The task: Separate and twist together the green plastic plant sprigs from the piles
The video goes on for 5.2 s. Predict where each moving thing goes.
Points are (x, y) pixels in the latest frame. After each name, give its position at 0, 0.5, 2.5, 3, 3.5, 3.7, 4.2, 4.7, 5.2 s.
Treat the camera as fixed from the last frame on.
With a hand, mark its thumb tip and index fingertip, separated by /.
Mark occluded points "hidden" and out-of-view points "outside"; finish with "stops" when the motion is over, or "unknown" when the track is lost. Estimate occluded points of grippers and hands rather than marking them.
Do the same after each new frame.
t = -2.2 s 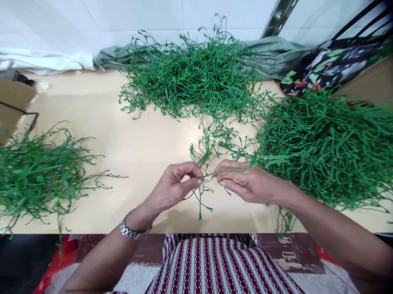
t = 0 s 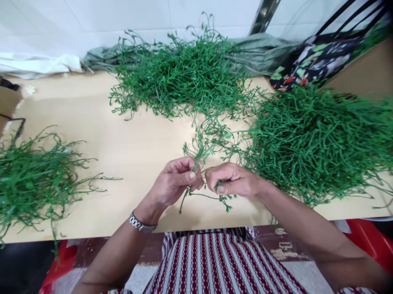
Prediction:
green plastic plant sprig: (198, 173) (192, 168) hidden hidden hidden hidden hidden hidden hidden
branched green plastic plant sprig: (194, 148) (194, 148) (194, 148) (196, 161) (188, 155) (181, 162) (150, 165) (133, 171) (127, 170)
left hand: (205, 176)/(195, 176) (197, 164)/(189, 165) unknown
right hand: (216, 190)/(218, 195) (199, 182)/(195, 175) (346, 116)/(359, 94) unknown

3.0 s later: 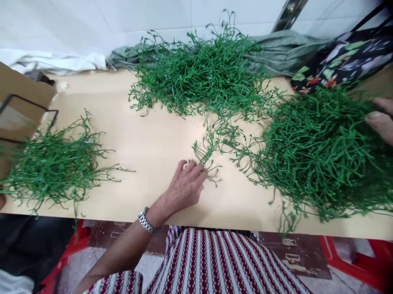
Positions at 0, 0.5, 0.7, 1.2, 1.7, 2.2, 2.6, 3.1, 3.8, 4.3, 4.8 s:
branched green plastic plant sprig: (204, 159) (198, 153) (191, 159) (163, 160) (149, 164) (147, 162) (170, 160) (171, 166) (190, 191) (194, 196) (195, 194)
left hand: (200, 180)/(207, 177) (189, 166)/(190, 165) (178, 167)/(177, 164) (140, 159)/(133, 161) (121, 168)/(114, 169) (113, 158)/(112, 155) (150, 156)/(153, 168) (162, 155)/(159, 158) (200, 174)/(207, 177) (203, 173)/(209, 178) (203, 175)/(211, 179)

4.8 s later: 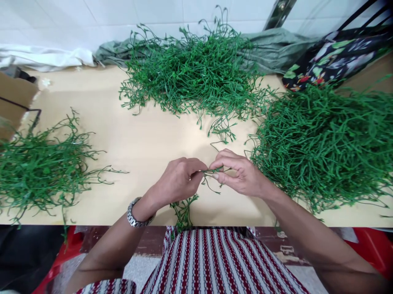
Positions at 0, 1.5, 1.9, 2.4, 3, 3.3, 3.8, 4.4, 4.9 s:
branched green plastic plant sprig: (192, 194) (187, 193) (187, 197) (182, 216) (183, 182) (189, 185) (192, 186) (193, 191) (187, 184)
small bunch of green plastic sprig tips: hidden hidden hidden hidden (233, 167) (217, 160) (219, 160) (214, 161) (215, 160)
left hand: (199, 173)/(208, 178) (206, 171)/(208, 177) (203, 174)/(206, 181) (190, 210)/(189, 220) (202, 148)/(199, 150) (210, 151)/(208, 151) (205, 160)/(206, 160) (202, 157)/(199, 158) (192, 143)/(187, 144)
right hand: (216, 174)/(212, 173) (211, 170)/(204, 162) (212, 175)/(209, 176) (223, 214)/(234, 227) (230, 168)/(226, 173) (205, 163)/(204, 154) (208, 162)/(205, 164) (202, 163)/(205, 171) (207, 161)/(210, 169)

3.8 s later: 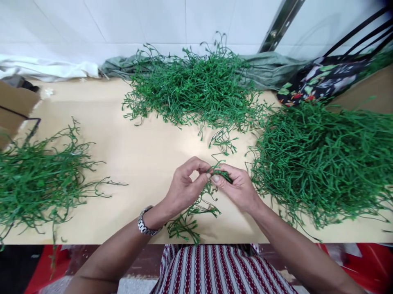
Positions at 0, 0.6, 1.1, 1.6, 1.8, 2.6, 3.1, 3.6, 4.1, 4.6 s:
branched green plastic plant sprig: (196, 203) (198, 208) (192, 200) (209, 203) (211, 201) (206, 203) (186, 225) (194, 199) (197, 203) (181, 208)
small bunch of green plastic sprig tips: (223, 175) (218, 176) (219, 175) (219, 170) (219, 170) (216, 172) (227, 214) (217, 175) (216, 178) (217, 189)
left hand: (210, 175)/(211, 175) (208, 173)/(205, 174) (197, 158)/(192, 159) (203, 161)/(199, 157) (208, 173)/(204, 168) (204, 178)/(205, 184) (207, 208)/(205, 224) (207, 169)/(204, 169) (208, 181)/(205, 178) (201, 194)/(201, 197)
right hand: (212, 177)/(209, 178) (206, 178)/(210, 186) (212, 176)/(214, 184) (208, 173)/(207, 171) (208, 172)/(209, 171) (210, 178)/(210, 180) (238, 207)/(236, 215) (203, 182)/(202, 171) (206, 183)/(206, 183) (209, 195)/(212, 197)

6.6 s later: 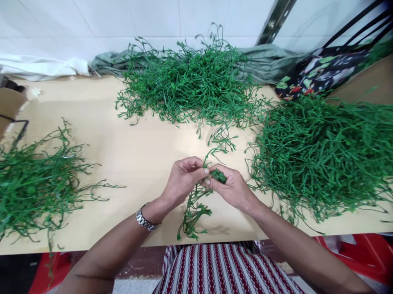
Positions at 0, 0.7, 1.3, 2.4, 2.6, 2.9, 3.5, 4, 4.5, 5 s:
branched green plastic plant sprig: (196, 201) (192, 207) (203, 192) (191, 184) (188, 182) (189, 194) (192, 189) (202, 182) (200, 181) (207, 179)
small bunch of green plastic sprig tips: (219, 176) (220, 191) (218, 175) outside hidden hidden hidden hidden hidden hidden
left hand: (211, 171)/(204, 174) (215, 190)/(202, 197) (210, 172)/(210, 169) unknown
right hand: (203, 181)/(205, 178) (217, 187)/(214, 193) (205, 178)/(205, 174) outside (314, 114)/(323, 98) unknown

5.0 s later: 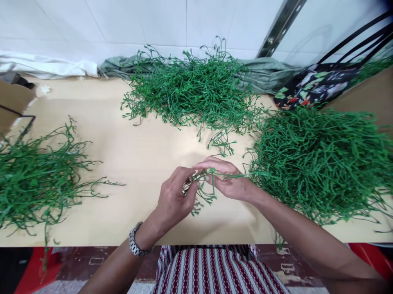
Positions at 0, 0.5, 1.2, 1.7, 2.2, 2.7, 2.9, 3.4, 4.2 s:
branched green plastic plant sprig: (206, 181) (211, 194) (206, 199) (207, 196) (211, 195) (210, 201) (210, 215) (187, 176) (191, 189)
left hand: (195, 183)/(201, 177) (192, 189)/(203, 189) (192, 194)/(200, 200) (192, 194)/(200, 199) (196, 194)/(204, 191) (195, 193)/(200, 193) (200, 208)/(199, 217) (193, 173)/(193, 178) (197, 187)/(195, 182)
right hand: (205, 178)/(192, 172) (205, 185)/(199, 180) (207, 187)/(202, 187) (210, 185)/(204, 186) (211, 186)/(204, 187) (208, 191)/(206, 195) (212, 204)/(218, 213) (211, 166)/(204, 169) (199, 186)/(197, 187)

